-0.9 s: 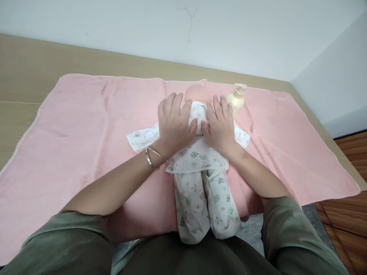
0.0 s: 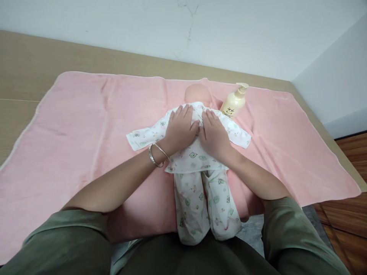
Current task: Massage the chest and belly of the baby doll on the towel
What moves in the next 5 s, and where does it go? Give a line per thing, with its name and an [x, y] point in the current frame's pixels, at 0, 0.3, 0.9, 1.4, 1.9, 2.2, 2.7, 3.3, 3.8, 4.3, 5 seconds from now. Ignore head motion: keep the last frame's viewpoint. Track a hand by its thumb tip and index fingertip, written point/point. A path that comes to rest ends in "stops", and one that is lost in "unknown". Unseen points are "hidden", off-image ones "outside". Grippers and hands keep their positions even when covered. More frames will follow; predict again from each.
left hand: [196, 122]/[193, 108] [199, 126]/[197, 113] [200, 123]/[200, 113] [197, 119]/[195, 107] [200, 123]/[198, 111] [196, 121]/[195, 109] [194, 119]/[193, 108] [194, 118]/[193, 108] [191, 118]/[194, 111] [189, 118]/[194, 111] [192, 119]/[196, 111]
right hand: [201, 125]/[201, 111] [204, 120]/[204, 108] [203, 119]/[205, 106] [204, 117]/[204, 109] [206, 118]/[205, 106] [204, 125]/[204, 111] [203, 125]/[204, 112] [199, 126]/[203, 111] [204, 118]/[201, 101] [200, 124]/[193, 111] [202, 162]/[197, 161]

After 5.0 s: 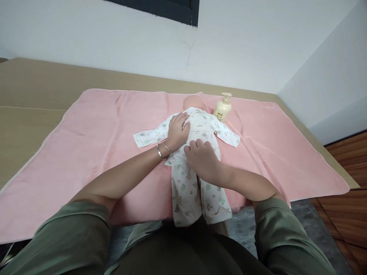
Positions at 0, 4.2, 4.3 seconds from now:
left hand: [188, 122]/[191, 117] [200, 118]/[199, 127] [194, 87]/[208, 93]
right hand: [196, 155]/[191, 156] [185, 149]/[192, 152] [207, 111]/[207, 101]

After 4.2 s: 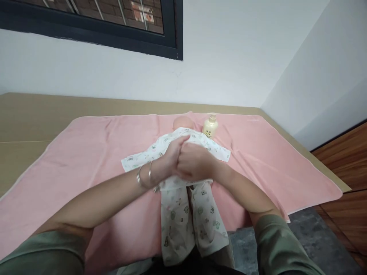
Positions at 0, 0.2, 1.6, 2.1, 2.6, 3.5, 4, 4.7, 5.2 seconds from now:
left hand: [189, 139]/[188, 148] [182, 110]/[195, 114] [151, 112]/[186, 111] [180, 135]/[205, 133] unknown
right hand: [175, 171]/[183, 173] [195, 131]/[195, 121] [163, 151]/[164, 119] [162, 148]/[167, 113] [156, 171]/[146, 140] [181, 142]/[180, 133] [182, 144]/[188, 133] [176, 152]/[175, 141] [180, 147]/[176, 140]

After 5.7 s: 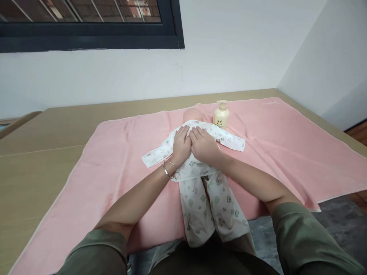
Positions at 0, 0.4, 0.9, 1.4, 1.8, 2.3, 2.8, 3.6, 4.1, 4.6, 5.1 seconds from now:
right hand: [191, 140]/[191, 129] [196, 135]/[195, 126] [196, 135]/[200, 123] [197, 134]/[200, 125] [198, 134]/[200, 130] [196, 134]/[200, 130] [197, 133]/[199, 124] [196, 134]/[201, 126] [194, 134]/[201, 125] stops

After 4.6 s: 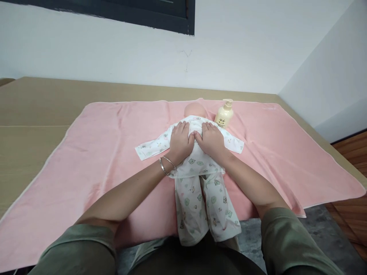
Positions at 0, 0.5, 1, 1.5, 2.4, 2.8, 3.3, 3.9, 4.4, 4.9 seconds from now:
left hand: [192, 133]/[190, 124] [192, 133]/[192, 123] [193, 134]/[192, 123] [194, 134]/[194, 123] stops
right hand: [196, 132]/[203, 123] [196, 134]/[202, 125] [197, 136]/[201, 126] [199, 134]/[201, 124] [198, 131]/[200, 120] [197, 133]/[200, 120] [199, 132]/[200, 123] [200, 130]/[201, 127] [202, 133]/[203, 136] [200, 131]/[201, 131]

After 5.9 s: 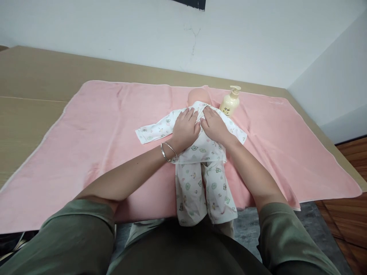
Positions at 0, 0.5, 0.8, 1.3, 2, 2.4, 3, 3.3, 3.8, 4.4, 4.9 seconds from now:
right hand: [202, 118]/[200, 110] [202, 119]/[202, 109] [202, 119]/[203, 109] [202, 120]/[202, 111] [201, 120]/[204, 111] [203, 122]/[201, 119] [201, 123]/[201, 111] [200, 123]/[201, 110] [200, 125]/[200, 115] stops

